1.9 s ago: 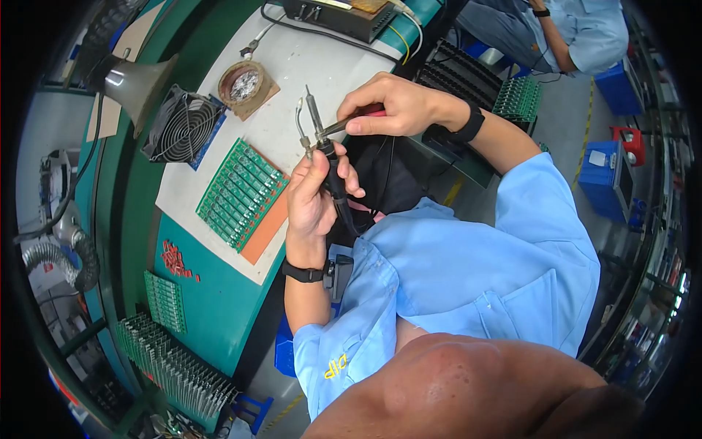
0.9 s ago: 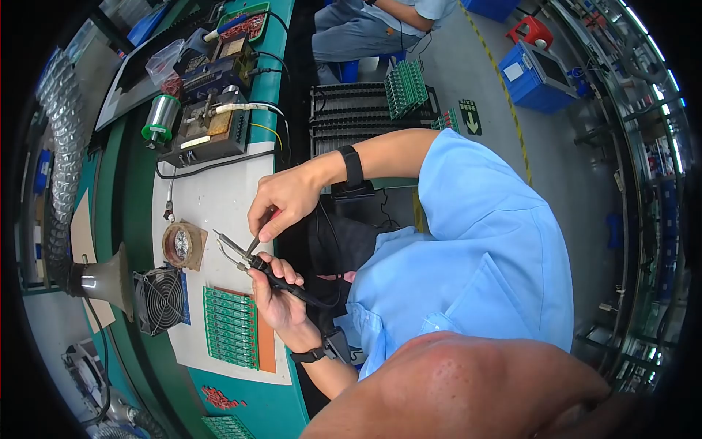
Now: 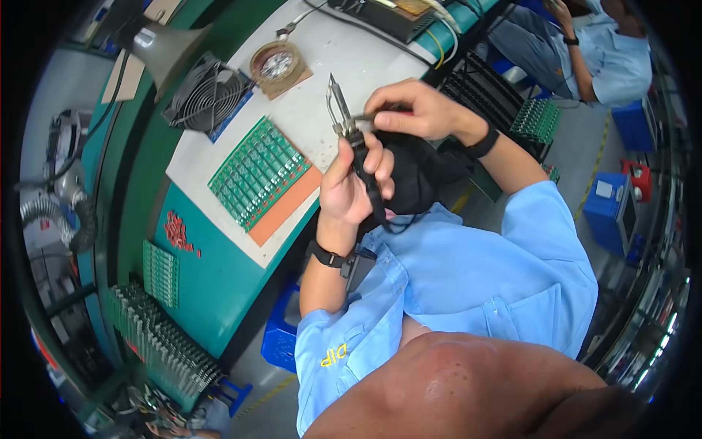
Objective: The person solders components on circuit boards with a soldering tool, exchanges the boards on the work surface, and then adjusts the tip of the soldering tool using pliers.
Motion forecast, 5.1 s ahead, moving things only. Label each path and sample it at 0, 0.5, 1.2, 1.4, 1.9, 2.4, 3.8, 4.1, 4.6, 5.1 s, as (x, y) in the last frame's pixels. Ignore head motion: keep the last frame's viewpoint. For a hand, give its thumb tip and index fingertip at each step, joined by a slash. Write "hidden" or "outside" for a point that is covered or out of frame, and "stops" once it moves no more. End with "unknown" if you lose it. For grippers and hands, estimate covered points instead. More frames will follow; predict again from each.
black soldering iron with feed tube: (355, 140) (353, 136) (354, 150) (347, 167) (326, 137) (343, 141) (323, 127) (342, 124) (351, 112) (342, 114)
red-handled pliers: (381, 111) (381, 113) (375, 121) (378, 108) (374, 104) (370, 110) hidden (367, 65) (376, 57) (380, 49)
metal tip-retaining sleeve: (341, 103) (344, 106) (343, 111) (333, 127) (308, 102) (339, 102) (296, 98) (321, 86) (334, 73) (328, 76)
dark gray soldering tip: (331, 78) (338, 83) (318, 81) (312, 81) (296, 80) (335, 77) hidden hidden hidden hidden
left hand: (334, 137)/(370, 144) (366, 136)/(356, 141) (332, 151)/(372, 149) (328, 159)/(367, 171) (344, 137)/(344, 132) (356, 134)/(340, 137) (341, 129)/(327, 124) (354, 121)/(343, 119) (362, 110)/(351, 110) (356, 112)/(345, 111)
right hand: (379, 123)/(370, 118) (382, 121)/(381, 107) (377, 121)/(369, 120) (378, 116)/(367, 115) (376, 109)/(372, 98) (372, 117)/(367, 104) (344, 81)/(338, 74) (360, 72)/(359, 64) (364, 67)/(359, 59) (371, 66)/(366, 56)

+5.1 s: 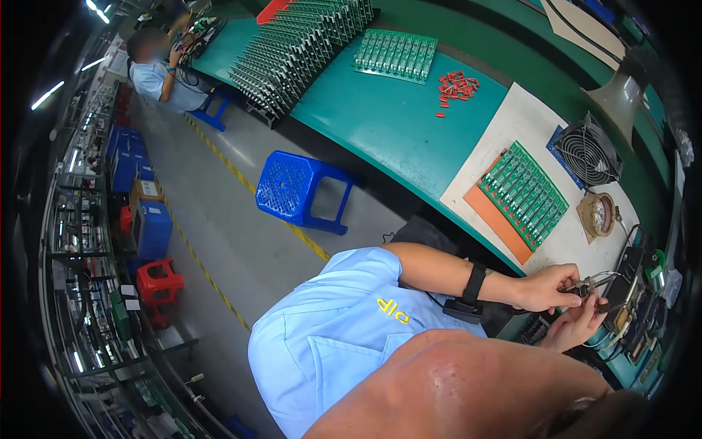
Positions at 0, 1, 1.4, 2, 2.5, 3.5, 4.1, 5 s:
black soldering iron with feed tube: (575, 290) (576, 312) (573, 303) (581, 279) (588, 283) (575, 293) (574, 285) (568, 275)
red-handled pliers: (603, 307) (608, 322) (609, 316) (616, 305) (618, 291) (602, 312) (602, 308) (615, 267)
metal tip-retaining sleeve: (601, 282) (609, 295) (604, 288) (608, 271) (602, 272) (590, 275) (583, 259) (612, 240)
dark gray soldering tip: hidden hidden hidden hidden hidden (611, 275) (607, 264) (591, 259)
left hand: (576, 303)/(575, 291) (571, 322)/(570, 309) (573, 317)/(572, 303) (585, 293)/(582, 279) (580, 293)/(578, 278) (575, 303)/(574, 293) (572, 295)/(572, 284) (568, 284)/(565, 275)
right hand: (593, 301)/(599, 295) (600, 311)/(606, 304) (601, 304)/(606, 299) (604, 293)/(612, 292) (606, 281)/(610, 282) (585, 294)/(603, 298) (583, 294)/(599, 297) (611, 273)/(606, 271)

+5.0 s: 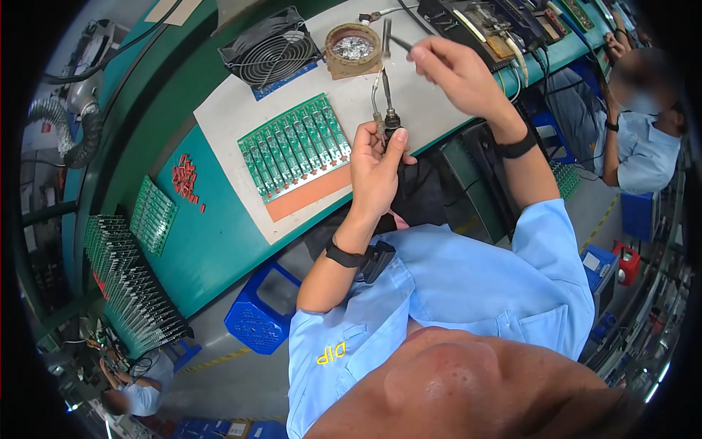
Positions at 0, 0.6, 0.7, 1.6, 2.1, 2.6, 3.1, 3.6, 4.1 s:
red-handled pliers: (412, 49) (384, 31) (402, 53) (456, 35) (451, 20) hidden hidden hidden hidden
metal tip-retaining sleeve: (387, 36) (343, 35) (343, 41) stops
dark gray soldering tip: (386, 86) (369, 86) (371, 85) (429, 28) hidden hidden hidden hidden hidden
right hand: (415, 61)/(413, 63) (381, 39)/(390, 29) (402, 59)/(407, 50) (451, 46)/(458, 37) (452, 39)/(458, 37) (456, 17)/(460, 15) (439, 12)/(450, 10) (434, 10)/(445, 10) (411, 17)/(422, 9)

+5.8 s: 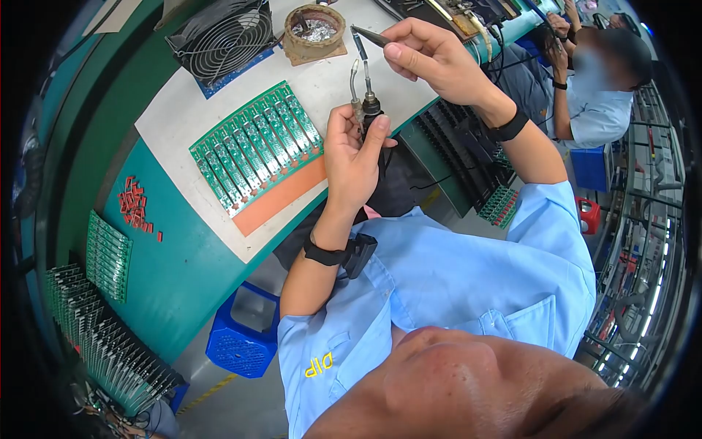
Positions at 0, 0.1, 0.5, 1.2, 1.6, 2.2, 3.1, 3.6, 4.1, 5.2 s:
black soldering iron with feed tube: (372, 110) (372, 110) (373, 110) (372, 110) (374, 111) (381, 124) (391, 143) (408, 148) (389, 137) (377, 135)
red-handled pliers: (386, 44) (387, 45) (392, 47) (391, 48) (409, 64) (412, 67) (448, 100) (454, 117) (445, 102) hidden
bluish soldering tip: (360, 46) (360, 47) (364, 48) (364, 49) (369, 59) (374, 59) (420, 107) (439, 133) (410, 94) (355, 82)
right hand: (390, 53)/(379, 45) (391, 56)/(380, 45) (394, 61)/(386, 47) (392, 63)/(385, 51) (408, 76)/(404, 57) (411, 81)/(405, 62) (438, 111)/(440, 86) (456, 125)/(459, 100) (444, 115)/(443, 92) unknown

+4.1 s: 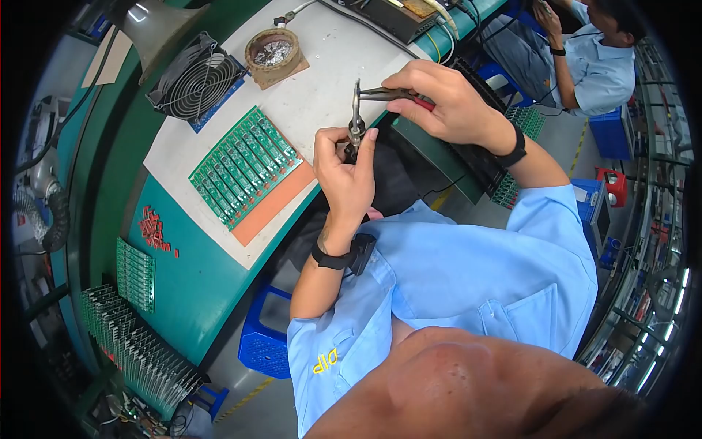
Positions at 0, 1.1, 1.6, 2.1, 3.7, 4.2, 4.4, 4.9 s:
black soldering iron with feed tube: (354, 139) (332, 142) (345, 130) (343, 125) (324, 124) stops
red-handled pliers: (395, 94) hidden (369, 90) (374, 33) hidden outside outside (427, 12)
bluish soldering tip: (356, 95) (300, 99) (329, 92) (342, 18) hidden hidden hidden hidden
left hand: (372, 137)/(352, 137) (321, 148)/(343, 142) (355, 134)/(348, 129) (353, 132)/(344, 131) (332, 129)/(326, 128) stops

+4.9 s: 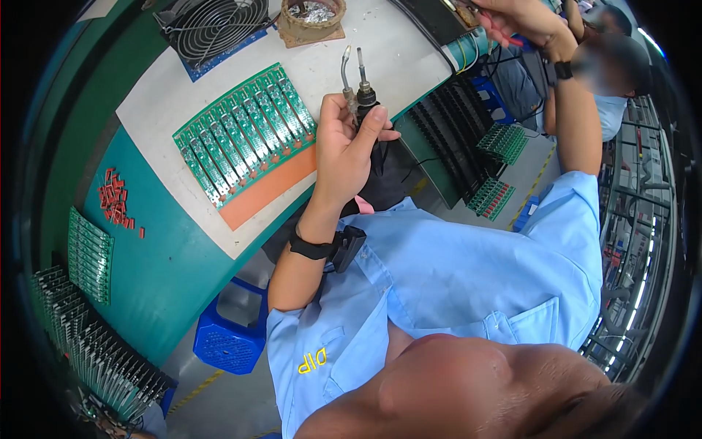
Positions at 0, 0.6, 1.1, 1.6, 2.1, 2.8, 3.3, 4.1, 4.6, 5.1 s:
red-handled pliers: (494, 27) (473, 61) (476, 62) (411, 67) (388, 53) (391, 42) (388, 48) (401, 55) outside outside
metal tip-retaining sleeve: (304, 4) (304, 4) (304, 4) (304, 4) (304, 4) (304, 4) (304, 4) (304, 4) (303, 4) outside
silver soldering tip: hidden (451, 13) (456, 14) (374, 50) (368, 52) (359, 23) (358, 33) (365, 50) (348, 58) (349, 59)
right hand: outside/(477, 16) (478, 48)/(460, 55) (482, 49)/(465, 57) (409, 71)/(415, 66) (394, 56)/(399, 45) (398, 45)/(380, 47) (393, 56)/(377, 51) (406, 63)/(389, 45) (357, 2)/outside outside

